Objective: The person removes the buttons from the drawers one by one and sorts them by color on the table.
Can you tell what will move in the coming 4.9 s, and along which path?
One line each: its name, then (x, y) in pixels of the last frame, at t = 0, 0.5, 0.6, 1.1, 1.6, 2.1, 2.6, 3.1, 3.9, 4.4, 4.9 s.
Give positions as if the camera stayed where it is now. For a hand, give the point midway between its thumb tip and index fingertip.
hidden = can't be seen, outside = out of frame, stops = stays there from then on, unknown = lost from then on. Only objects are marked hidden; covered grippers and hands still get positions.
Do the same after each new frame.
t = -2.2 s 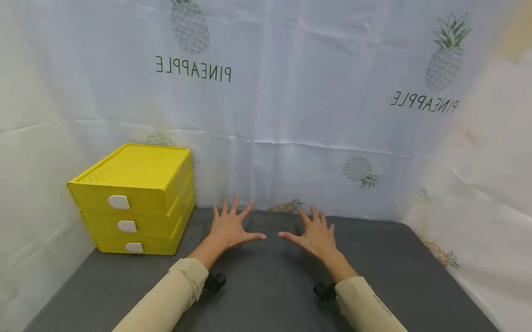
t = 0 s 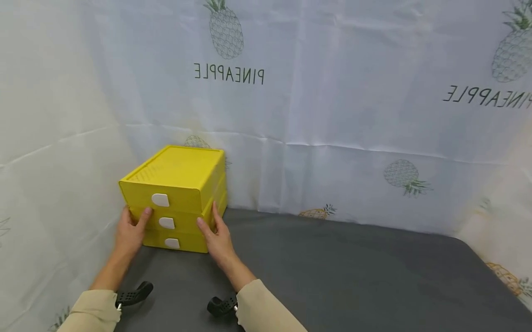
yellow three-drawer organizer: (175, 196) (178, 195) (184, 193) (244, 193) (300, 200) (324, 207) (329, 211) (327, 210) (332, 203) stops
yellow drawer with white handle: (161, 198) (167, 200) (176, 197) (241, 196) (301, 205) (327, 210) (331, 215) (329, 214) (330, 214) (330, 216) (329, 221)
yellow drawer with white handle: (167, 222) (174, 224) (181, 222) (241, 222) (297, 230) (321, 235) (325, 238) stops
left hand: (141, 206) (146, 207) (152, 205) (210, 200) (268, 212) (292, 217) (292, 220) (288, 215) (324, 215) (329, 216) (328, 222)
right hand: (204, 210) (214, 210) (222, 209) (282, 211) (337, 221) (359, 227) (362, 230) (368, 226) (372, 194) stops

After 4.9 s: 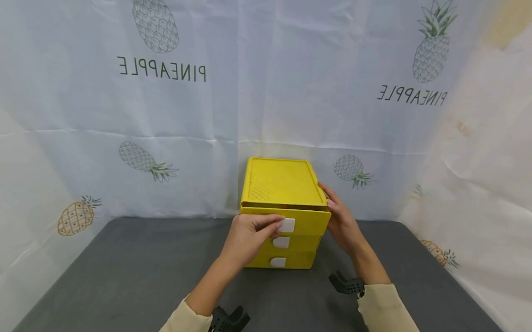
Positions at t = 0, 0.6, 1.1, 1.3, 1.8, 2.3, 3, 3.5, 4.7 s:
yellow drawer with white handle: (286, 223) (288, 237) (289, 251) (289, 255) stops
blue button with white base: hidden (311, 247) (311, 247) (311, 247) (311, 247) (311, 247) (312, 248) (314, 246) (221, 197)
left hand: (284, 224) (287, 246) (288, 273) (288, 277) (294, 248) (310, 236) (314, 246) (320, 242) (216, 189)

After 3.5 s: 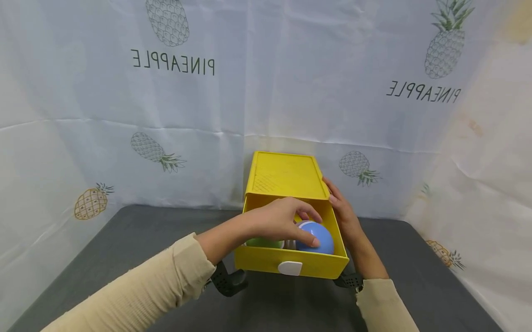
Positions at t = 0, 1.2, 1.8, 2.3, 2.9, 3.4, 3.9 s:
blue button with white base: (314, 239) (225, 187) (212, 204) (215, 219) (216, 221) (217, 219) (221, 213)
left hand: (321, 236) (220, 180) (205, 197) (210, 213) (210, 215) (217, 217) (222, 202)

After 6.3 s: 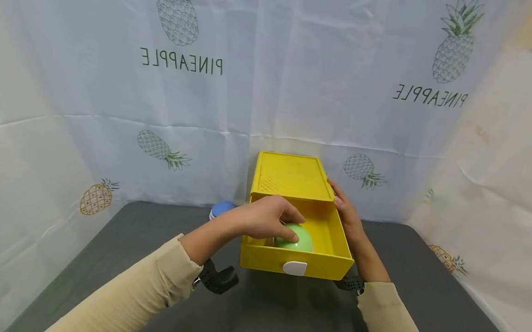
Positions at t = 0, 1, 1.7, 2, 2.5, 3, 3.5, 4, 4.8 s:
green button with white base: (293, 239) (296, 235) (256, 199) (222, 194) (209, 202) (214, 227) (215, 235) stops
left hand: (301, 234) (307, 234) (256, 190) (218, 184) (204, 193) (211, 217) (213, 228) (212, 234) (215, 224)

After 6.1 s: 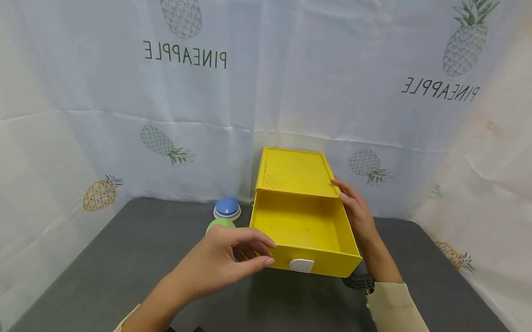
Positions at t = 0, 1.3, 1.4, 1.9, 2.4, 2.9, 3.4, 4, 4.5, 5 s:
yellow drawer with white handle: (302, 244) (301, 242) (301, 240) (301, 231) (301, 221) (300, 214) (299, 207) stops
left hand: (273, 263) (298, 263) (298, 262) (298, 246) (298, 230) (297, 218) (296, 208) (286, 219) (292, 233) (294, 232)

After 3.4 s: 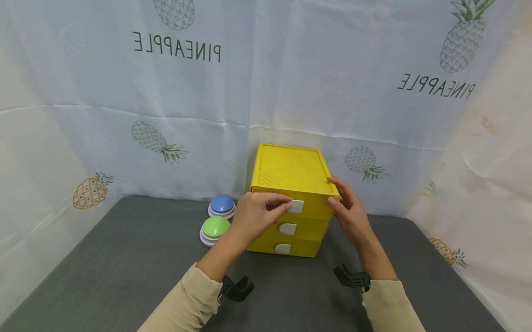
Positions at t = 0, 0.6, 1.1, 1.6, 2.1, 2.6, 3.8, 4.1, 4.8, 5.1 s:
yellow drawer with white handle: (288, 229) (288, 229) (288, 228) (289, 228) (289, 232) (292, 242) (291, 255) (291, 258) stops
left hand: (292, 206) (282, 217) (288, 231) (290, 230) (289, 233) (290, 249) (289, 271) (289, 277) (303, 256) (313, 252)

